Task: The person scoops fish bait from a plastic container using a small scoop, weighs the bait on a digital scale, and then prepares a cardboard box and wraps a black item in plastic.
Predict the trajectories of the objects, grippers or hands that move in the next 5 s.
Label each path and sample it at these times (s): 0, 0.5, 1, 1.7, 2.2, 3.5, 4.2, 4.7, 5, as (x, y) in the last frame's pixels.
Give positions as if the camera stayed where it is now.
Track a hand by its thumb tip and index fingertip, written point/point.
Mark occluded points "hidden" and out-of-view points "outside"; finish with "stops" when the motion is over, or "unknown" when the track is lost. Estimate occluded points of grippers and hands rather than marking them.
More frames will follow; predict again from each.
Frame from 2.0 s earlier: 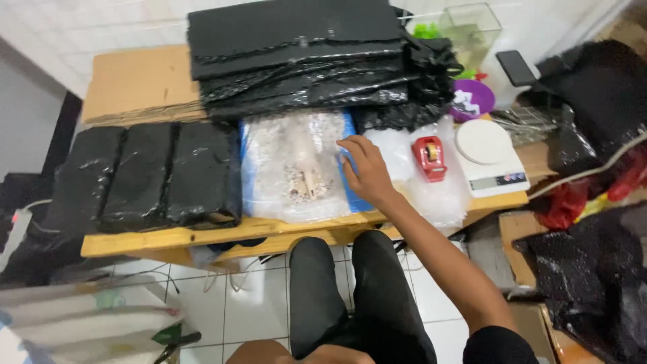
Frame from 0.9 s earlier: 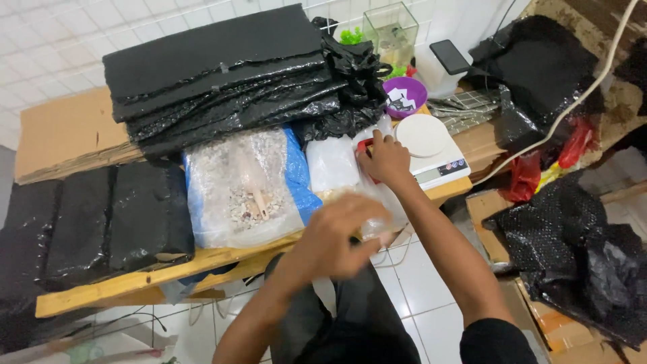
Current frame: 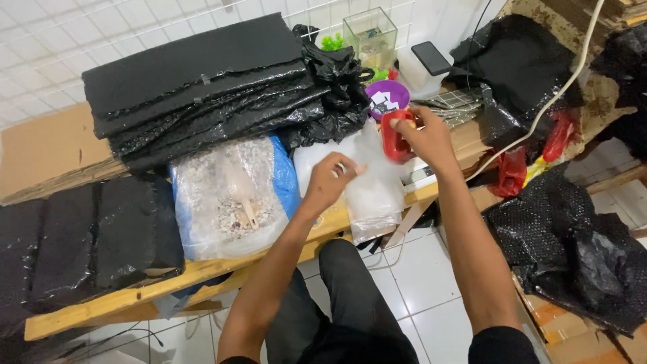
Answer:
red tape dispenser: (398, 135) (360, 165) (354, 168) (344, 174) stops
small clear plastic bag: (372, 180) (292, 149) (243, 175) (251, 207) (253, 205) (262, 189) (259, 199) (265, 219) (266, 220)
left hand: (360, 169)/(355, 167) (260, 137)/(266, 142) (222, 162)/(232, 161) (201, 199)/(206, 177) (217, 198)/(221, 203) (247, 210)/(244, 203) (249, 210)/(253, 218) (246, 206)/(248, 219) (244, 204)/(255, 220)
right hand: (394, 126)/(405, 113) (356, 157)/(368, 143) (328, 156)/(332, 141) (286, 194)/(285, 198) (279, 179)/(274, 166) (278, 195)/(278, 188) (268, 203)/(270, 208) (271, 196)/(280, 216) (271, 202)/(275, 217)

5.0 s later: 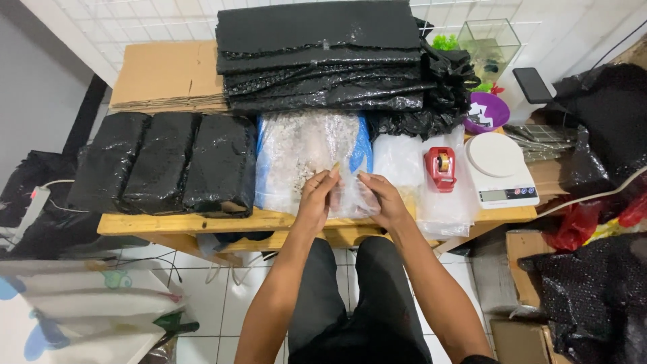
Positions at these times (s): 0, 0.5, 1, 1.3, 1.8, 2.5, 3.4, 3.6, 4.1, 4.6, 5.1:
small clear plastic bag: (351, 190) (346, 190) (350, 189) (349, 177) (342, 181) (344, 175) (341, 180) (343, 181) (356, 205) (366, 205) (363, 202)
left hand: (336, 169)/(340, 187) (327, 170)/(335, 189) (354, 201)/(342, 181) (326, 183)/(336, 176) (329, 189)/(325, 186) (334, 188)/(330, 184) (326, 193)/(325, 169) (344, 195)/(329, 166) (346, 187)/(350, 181) (335, 180)/(333, 170) (340, 187)/(345, 183)
right hand: (361, 175)/(360, 190) (361, 173)/(363, 200) (356, 166)/(353, 183) (362, 161)/(361, 162) (352, 179)/(357, 168) (358, 185)/(355, 177) (365, 185)/(355, 164) (370, 186)/(356, 167) (368, 183)/(366, 181) (378, 182)/(377, 183) (380, 178)/(380, 179)

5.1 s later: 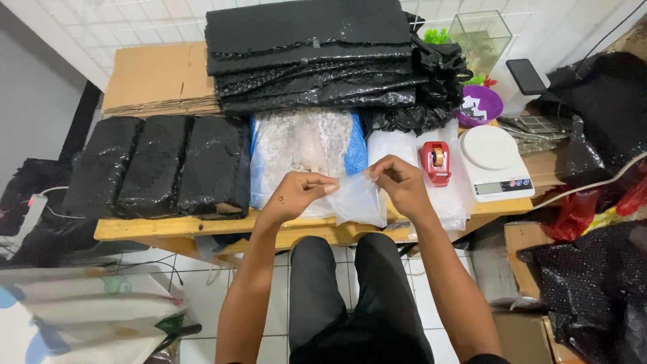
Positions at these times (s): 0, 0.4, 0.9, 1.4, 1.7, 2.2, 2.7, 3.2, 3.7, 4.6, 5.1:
small clear plastic bag: (358, 199) (372, 186) (364, 193) (354, 177) (350, 169) (355, 172) (384, 150) (360, 166) (345, 185) (341, 169) (347, 173)
left hand: (334, 185)/(339, 181) (304, 173)/(299, 155) (337, 181)/(341, 174) (353, 198)/(330, 164) (344, 191)/(327, 162) (342, 193)/(337, 177) (338, 192)/(331, 171) (343, 187)/(333, 168) (333, 173)/(330, 165) (351, 181)/(345, 160) (342, 172)/(352, 169)
right hand: (374, 175)/(374, 176) (400, 164)/(401, 162) (385, 171)/(387, 172) (391, 158)/(389, 159) (381, 184)/(373, 175) (377, 176)/(377, 180) (405, 156)/(401, 159) (383, 163)/(381, 167) (366, 182)/(363, 173) (360, 166)/(350, 159) (361, 182)/(349, 169)

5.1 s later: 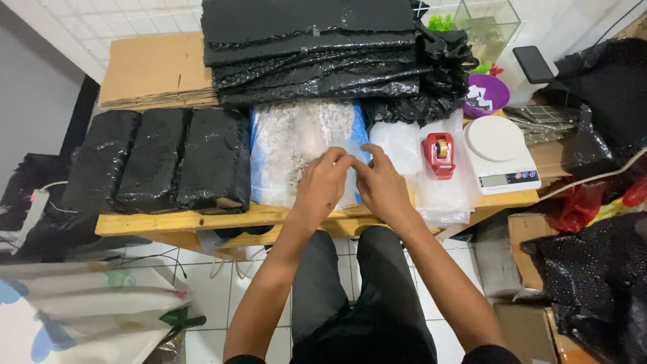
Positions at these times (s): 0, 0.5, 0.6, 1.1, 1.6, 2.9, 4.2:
small clear plastic bag: (347, 167) (346, 168) (346, 168) (346, 159) (336, 165) (324, 174) (285, 119)
left hand: (341, 165)/(351, 162) (333, 174)/(336, 174) (332, 173)/(336, 172) (330, 178)/(333, 168) (330, 175)/(330, 162) (303, 149)/(324, 146) (278, 165)/(268, 136)
right hand: (361, 175)/(349, 163) (370, 165)/(362, 163) (370, 166)/(361, 163) (371, 164)/(359, 157) (357, 170)/(345, 160) (344, 143)/(325, 149) (333, 159)/(331, 147)

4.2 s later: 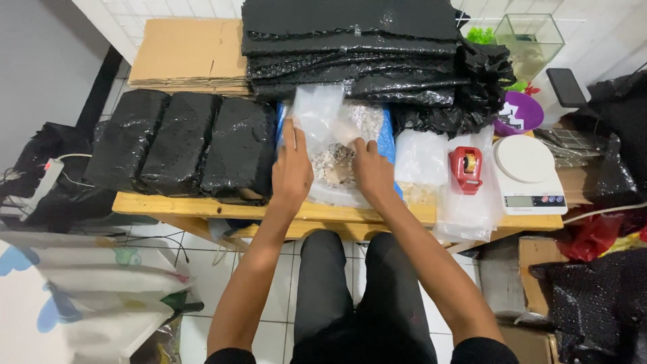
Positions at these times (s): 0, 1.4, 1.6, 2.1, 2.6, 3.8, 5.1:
small clear plastic bag: (317, 116) (324, 104) (330, 123) (344, 126) (346, 134) (349, 160) (345, 160)
pale pink plastic scoop: (347, 135) (341, 170) (341, 170) (365, 161) (402, 143) (360, 135) (355, 99)
left hand: (305, 162)/(299, 132) (316, 142)/(306, 105) (311, 122)/(312, 107) (316, 108)/(336, 101) (330, 120)/(337, 109) (331, 137)/(341, 130) (325, 147)/(335, 144)
right hand: (359, 161)/(358, 150) (348, 157)/(343, 168) (354, 160)/(350, 171) (396, 161)/(393, 169) (433, 146)/(427, 152) (381, 124)/(393, 135) (353, 143)/(365, 130)

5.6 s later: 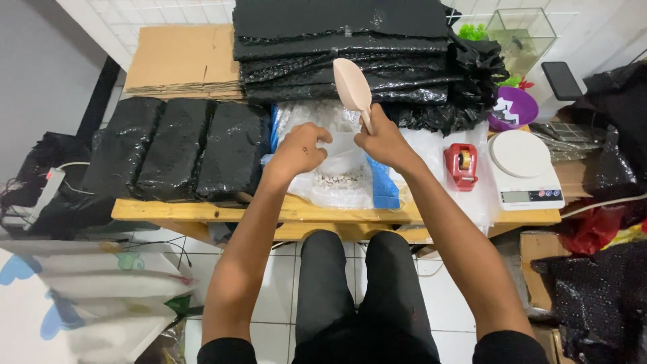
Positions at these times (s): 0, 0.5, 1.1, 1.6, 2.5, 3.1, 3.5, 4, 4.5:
small clear plastic bag: (342, 162) (342, 162) (339, 160) (337, 156) (327, 158) (333, 154) (336, 165) stops
pale pink plastic scoop: (353, 87) (346, 98) (345, 116) (355, 181) (325, 175) (353, 169) (354, 141) (338, 137) (333, 135)
left hand: (321, 150)/(329, 142) (314, 147)/(326, 141) (316, 145)/(322, 137) (318, 141)/(323, 132) (310, 138)/(320, 127) (319, 140)/(324, 126) (324, 148)/(323, 130) (320, 150)/(322, 125) (310, 146)/(318, 129)
right hand: (362, 139)/(361, 126) (362, 148)/(359, 134) (356, 150)/(364, 147) (376, 184)/(380, 184) (337, 179)/(341, 181) (374, 174)/(373, 182) (379, 144)/(379, 151) (351, 137)/(363, 129) (350, 132)/(353, 121)

